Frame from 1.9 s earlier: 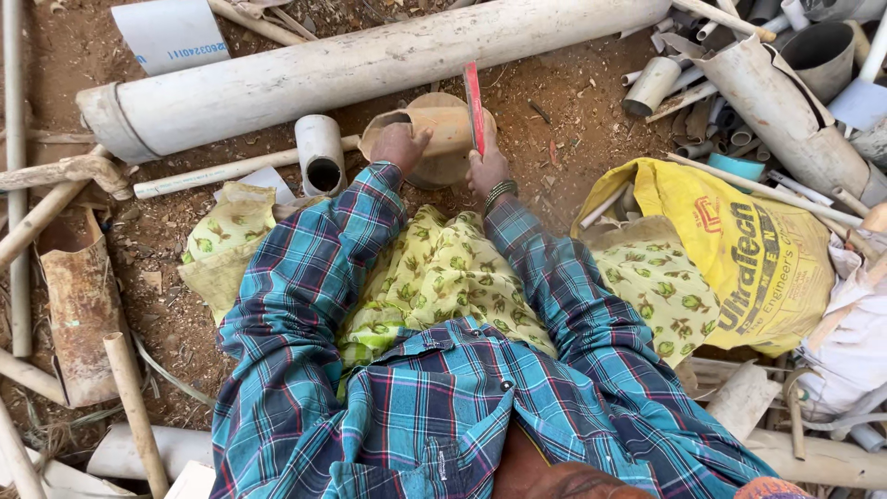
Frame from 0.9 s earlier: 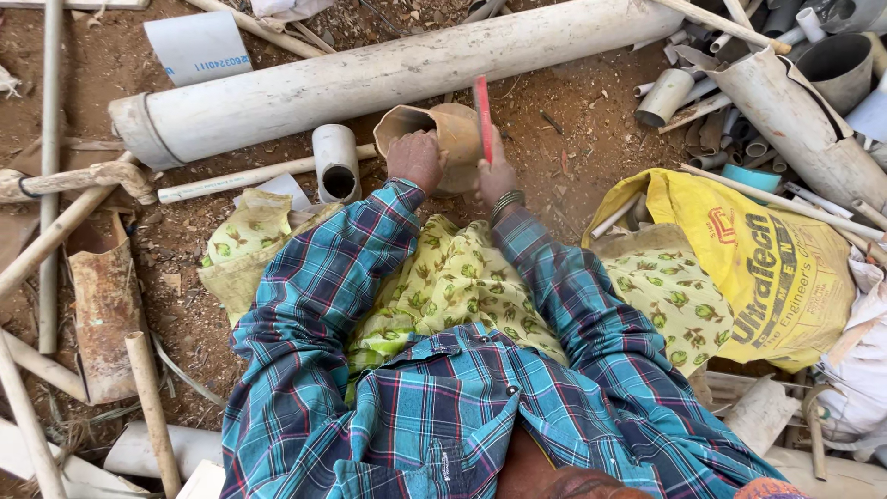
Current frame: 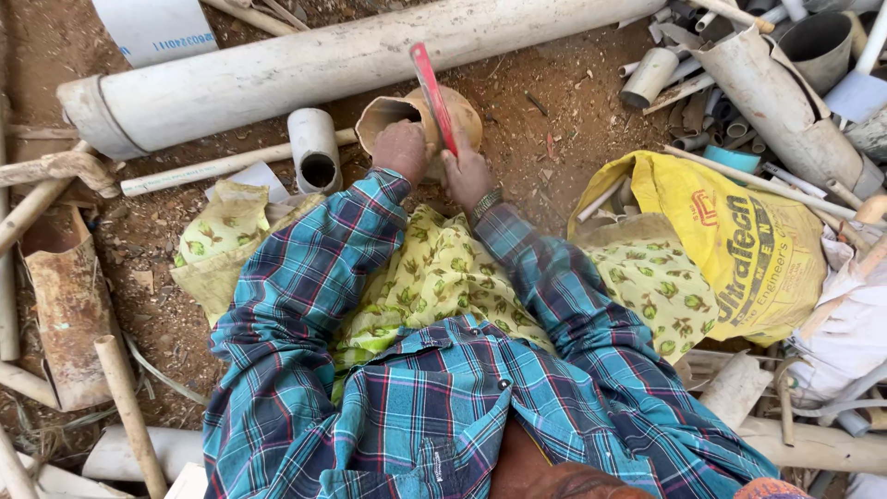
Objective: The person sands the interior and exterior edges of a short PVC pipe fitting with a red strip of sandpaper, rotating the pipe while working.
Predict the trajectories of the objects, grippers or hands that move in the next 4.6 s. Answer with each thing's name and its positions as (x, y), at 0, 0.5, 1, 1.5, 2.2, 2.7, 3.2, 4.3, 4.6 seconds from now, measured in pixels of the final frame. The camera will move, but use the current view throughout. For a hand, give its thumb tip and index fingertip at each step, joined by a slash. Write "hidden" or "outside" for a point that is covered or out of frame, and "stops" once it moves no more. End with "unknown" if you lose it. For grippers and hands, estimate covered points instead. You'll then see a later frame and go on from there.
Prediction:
red sanding strip: (435, 100) (467, 98) (481, 108) (452, 98) (466, 106) (441, 100) (453, 102) (453, 94) (427, 93)
left hand: (432, 149)/(418, 142) (430, 143)/(413, 141) (429, 141)/(412, 136) (424, 134)/(414, 129) (422, 131)/(413, 126) (427, 135)/(419, 132) (427, 134)/(417, 131) (424, 156)/(420, 151) (424, 153)/(421, 150)
right hand: (459, 149)/(467, 108) (468, 147)/(482, 111) (476, 151)/(487, 117) (460, 142)/(473, 97) (459, 157)/(468, 116) (452, 144)/(459, 100) (457, 147)/(469, 107) (464, 145)/(473, 114) (452, 139)/(460, 108)

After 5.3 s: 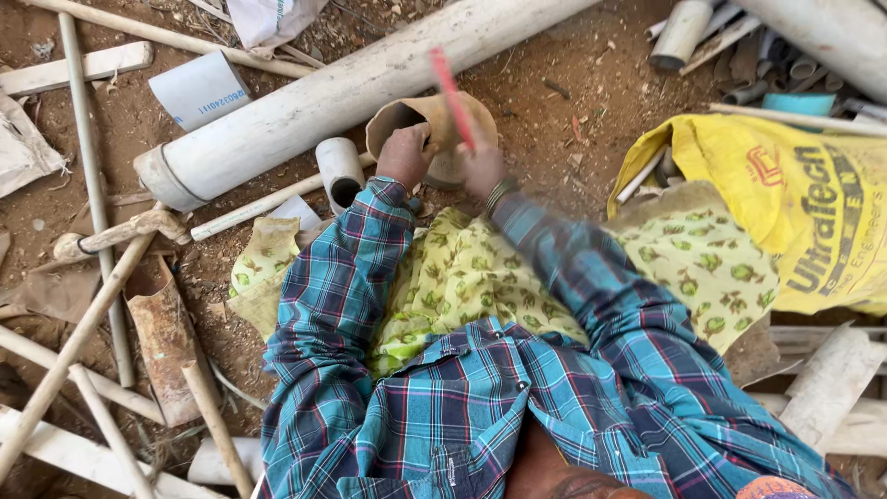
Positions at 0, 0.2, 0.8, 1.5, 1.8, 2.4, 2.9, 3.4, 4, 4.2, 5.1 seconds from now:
short tan PVC pipe piece: (428, 123) (422, 117) (420, 120) (418, 119) (418, 122) (421, 123) (416, 117) (415, 115) (410, 122) (429, 122) (425, 127)
red sanding strip: (453, 100) (474, 99) (444, 94) (477, 98) (470, 95) (436, 100) (426, 93) (469, 90) (430, 76) (472, 87) (457, 88)
left hand: (438, 145)/(427, 142) (432, 140)/(421, 132) (430, 138)/(423, 132) (427, 138)/(417, 129) (426, 137)/(416, 129) (426, 138)/(417, 130) (424, 135)/(417, 128) (424, 131)/(415, 123) (426, 144)/(427, 144) (427, 154)/(436, 153) (428, 157)/(435, 156)
right hand: (470, 125)/(482, 86) (469, 145)/(475, 115) (456, 137)/(463, 91) (471, 145)/(482, 113) (472, 141)/(480, 105) (461, 128)/(470, 86) (459, 137)/(456, 97) (465, 140)/(475, 106) (467, 128)/(468, 85) (471, 126)/(472, 80) (465, 129)/(466, 88)

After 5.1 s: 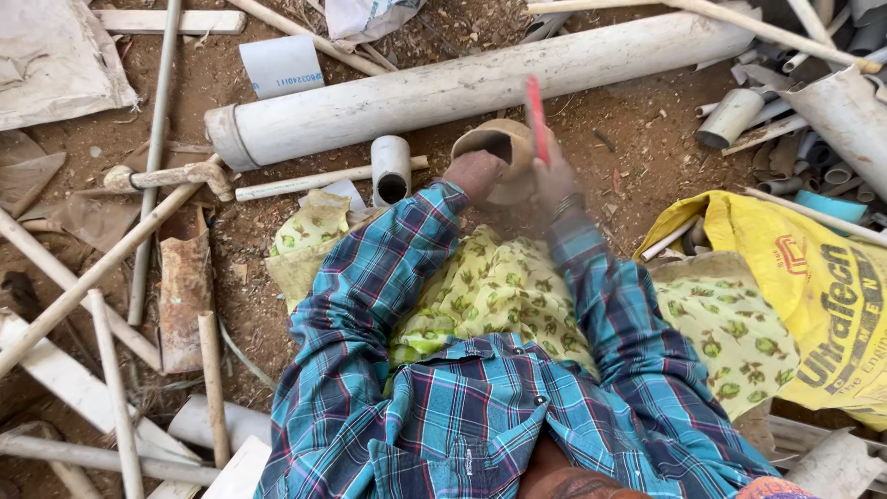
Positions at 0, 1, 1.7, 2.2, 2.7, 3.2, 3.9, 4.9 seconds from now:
short tan PVC pipe piece: (496, 150) (492, 144) (484, 144) (485, 138) (496, 140) (499, 143) (489, 139) (481, 140)
red sanding strip: (538, 121) (533, 112) (513, 106) (523, 107) (554, 126) (554, 132) (548, 125) (508, 114)
left hand: (492, 177)/(498, 178) (497, 168)/(496, 171) (492, 170)/(497, 169) (494, 166)/(494, 161) (498, 163)/(496, 157) (500, 165)/(495, 156) (494, 156)/(486, 148) (491, 160)/(485, 151)
right hand: (535, 159)/(545, 122) (538, 160)/(548, 123) (531, 160)/(538, 120) (539, 163)/(540, 119) (546, 164)/(558, 130) (540, 167)/(554, 135) (535, 168)/(550, 141) (517, 158)/(531, 120)

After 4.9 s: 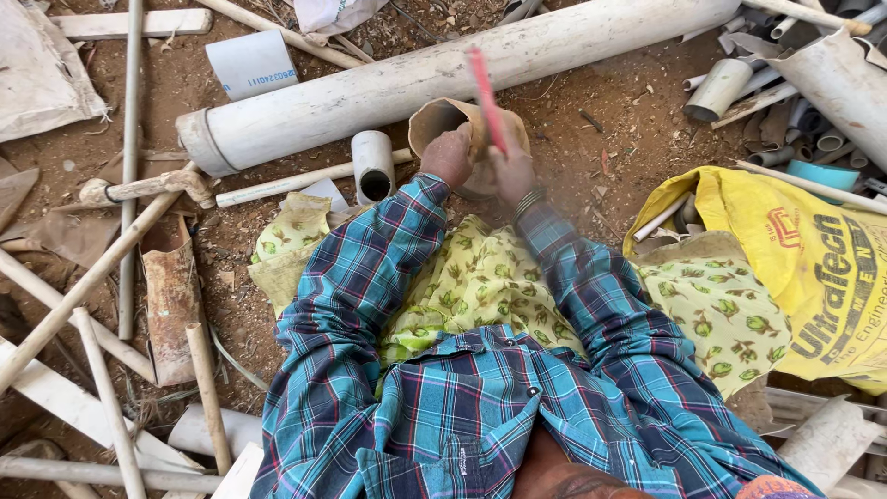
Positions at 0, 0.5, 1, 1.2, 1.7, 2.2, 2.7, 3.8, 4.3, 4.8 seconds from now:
short tan PVC pipe piece: (462, 129) (463, 129) (466, 131) (465, 131) (465, 128) (529, 143) (534, 153) (468, 135) (465, 141) (468, 146)
red sanding strip: (488, 101) (486, 101) (527, 114) (493, 107) (469, 106) (525, 119) (518, 121) (507, 127) (499, 134) (483, 139)
left hand: (473, 149)/(466, 140) (472, 149)/(470, 139) (472, 145)/(464, 136) (472, 145)/(464, 137) (469, 148)/(466, 138) (470, 167)/(474, 161) (474, 135)/(472, 134) (461, 129)/(453, 143) (472, 144)/(457, 155) (471, 151)/(462, 163)
right hand: (500, 146)/(511, 106) (512, 147)/(522, 109) (514, 154)/(531, 126) (504, 147)/(520, 114) (485, 161)/(493, 126) (522, 153)/(534, 123) (517, 163)/(529, 130) (514, 176)/(523, 133) (504, 184)/(510, 145) (500, 178)/(509, 139)

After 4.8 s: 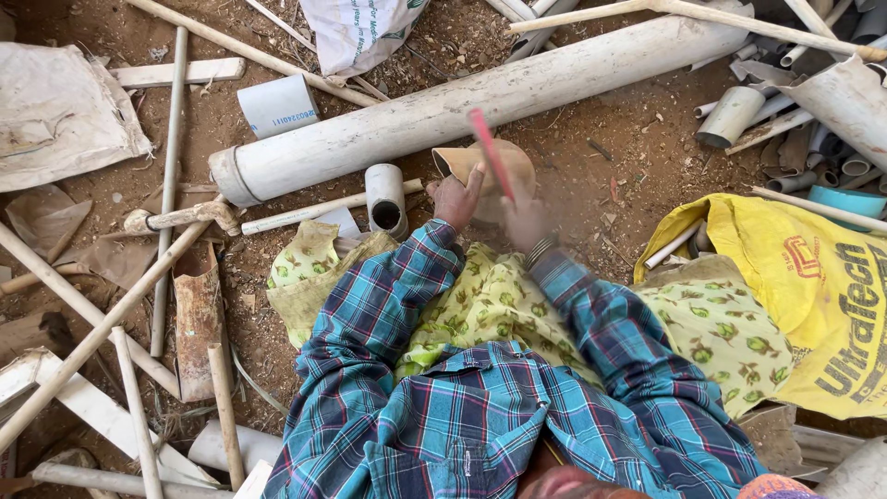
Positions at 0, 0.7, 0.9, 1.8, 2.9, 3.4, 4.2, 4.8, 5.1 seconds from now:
short tan PVC pipe piece: (480, 164) (475, 166) (470, 163) (468, 167) (475, 166) (468, 170) (460, 171) (470, 168) (479, 165)
red sanding strip: (493, 157) (511, 148) (482, 145) (520, 139) (522, 137) (503, 141) (497, 143) (505, 138) (479, 140)
left hand: (482, 168)/(474, 180) (475, 161)/(480, 169) (465, 158)/(475, 173) (446, 149)/(470, 161) (459, 153)/(474, 168) (456, 155)/(472, 167) (437, 153)/(462, 160) (474, 163)/(482, 174) (496, 194)/(494, 180)
right hand: (510, 192)/(517, 156) (509, 189)/(517, 160) (499, 186)/(506, 155) (515, 190)/(527, 155) (523, 179)/(533, 147) (516, 180)/(526, 142) (506, 185)/(515, 150) (509, 183)/(517, 148) (508, 185)/(507, 149)

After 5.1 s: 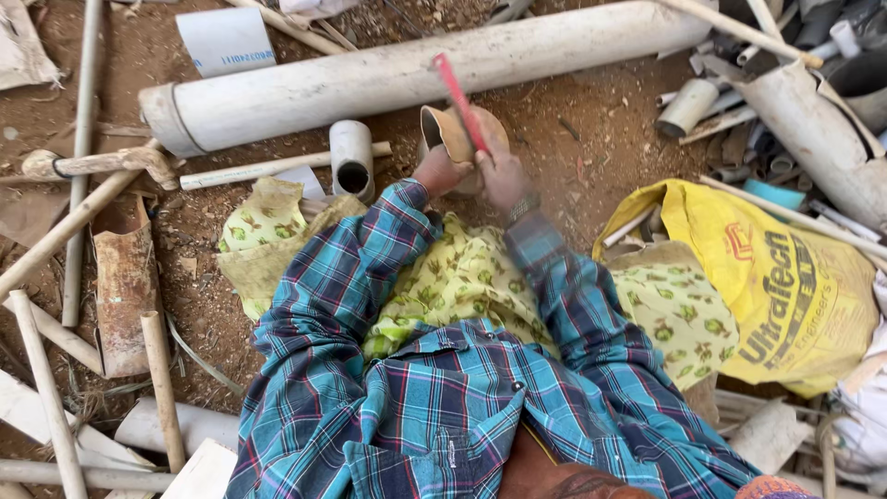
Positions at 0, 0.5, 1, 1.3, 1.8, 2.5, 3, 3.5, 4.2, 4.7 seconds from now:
short tan PVC pipe piece: (459, 133) (461, 139) (474, 139) (460, 138) (468, 138) (456, 134) (455, 130) (451, 130) (446, 128) (438, 123)
red sanding strip: (463, 105) (493, 114) (503, 120) (479, 105) (494, 117) (453, 103) (469, 100) (499, 106) (463, 104) (483, 109)
left hand: (474, 165)/(472, 150) (468, 172)/(464, 153) (478, 180)/(477, 164) (470, 183)/(481, 170) (476, 179)/(473, 161) (479, 169)/(474, 156) (481, 158)/(476, 142) (436, 108)/(454, 125) (429, 106)/(454, 123) (449, 117)/(459, 131)
right hand: (490, 156)/(492, 118) (501, 156)/(503, 117) (508, 150)/(510, 112) (493, 154)/(494, 116) (498, 153)/(499, 112) (487, 154)/(481, 119) (494, 153)/(491, 114) (501, 149)/(504, 110) (484, 152)/(485, 112) (494, 153)/(495, 112)

